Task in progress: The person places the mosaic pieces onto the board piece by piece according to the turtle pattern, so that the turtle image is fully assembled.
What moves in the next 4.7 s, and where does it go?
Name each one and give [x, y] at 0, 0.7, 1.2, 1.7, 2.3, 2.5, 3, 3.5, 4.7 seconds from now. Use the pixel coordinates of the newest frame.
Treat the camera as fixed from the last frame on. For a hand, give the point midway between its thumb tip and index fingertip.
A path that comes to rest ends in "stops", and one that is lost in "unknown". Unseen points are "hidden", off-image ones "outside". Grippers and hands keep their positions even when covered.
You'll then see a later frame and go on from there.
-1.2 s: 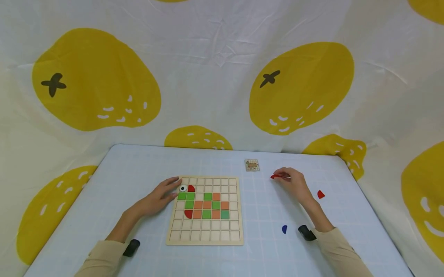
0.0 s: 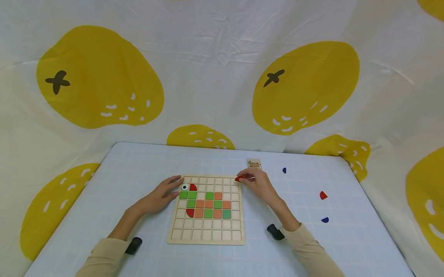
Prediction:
red quarter-circle tile: [238, 179] [218, 185] [204, 191] [201, 196] stops
right hand: [238, 180] [216, 185] [202, 191] [199, 195] [205, 191] [211, 188] [227, 183] [250, 180] [300, 183]

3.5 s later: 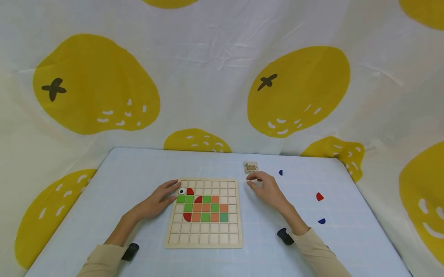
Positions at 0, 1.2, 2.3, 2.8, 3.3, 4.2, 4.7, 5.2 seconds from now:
red quarter-circle tile: [320, 197] hidden [321, 197] [321, 199] [321, 202] [299, 191] [282, 186] [265, 184]
right hand: [246, 183] [296, 185] [316, 197] [319, 201] [320, 204] [299, 194] [283, 189] [266, 185]

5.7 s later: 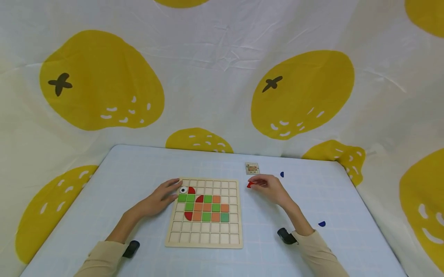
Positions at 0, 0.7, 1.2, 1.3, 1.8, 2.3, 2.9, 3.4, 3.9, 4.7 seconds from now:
red quarter-circle tile: [250, 185] [233, 190] [226, 198] stops
right hand: [250, 186] [231, 191] [223, 198] [223, 197] [222, 198] [221, 200] [231, 194] [250, 184] [266, 176] [279, 174]

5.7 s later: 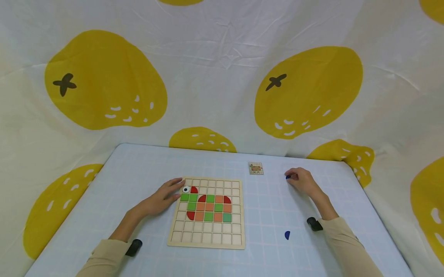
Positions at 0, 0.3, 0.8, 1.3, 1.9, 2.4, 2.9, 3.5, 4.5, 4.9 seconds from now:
blue semicircle tile: [288, 177] [288, 180] [288, 180] [281, 181] [264, 188] [252, 196] [240, 202] [234, 208] stops
right hand: [287, 179] [289, 181] [289, 181] [280, 184] [263, 191] [251, 199] [240, 206] [233, 210] [246, 208] [262, 213]

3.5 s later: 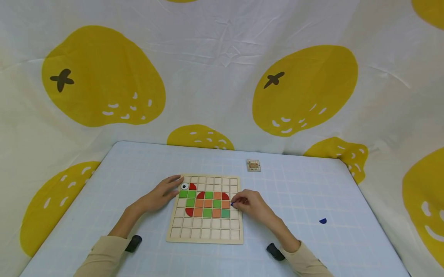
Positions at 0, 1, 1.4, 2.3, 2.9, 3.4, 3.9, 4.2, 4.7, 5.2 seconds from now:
blue semicircle tile: [285, 230] [285, 230] [285, 230] [285, 230] [284, 228] [274, 222] [260, 214] [251, 211] [236, 212] [222, 216]
right hand: [232, 206] [245, 204] [260, 209] [281, 232] [282, 233] [274, 225] [259, 218] [250, 215] [234, 216] [220, 220]

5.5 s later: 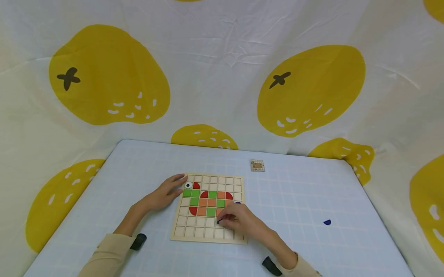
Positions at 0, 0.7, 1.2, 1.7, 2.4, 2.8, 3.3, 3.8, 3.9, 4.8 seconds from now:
right hand: [217, 225] [216, 228] [226, 222] [246, 214] [277, 210] [295, 210] [314, 216] [324, 224] [325, 225] [321, 221]

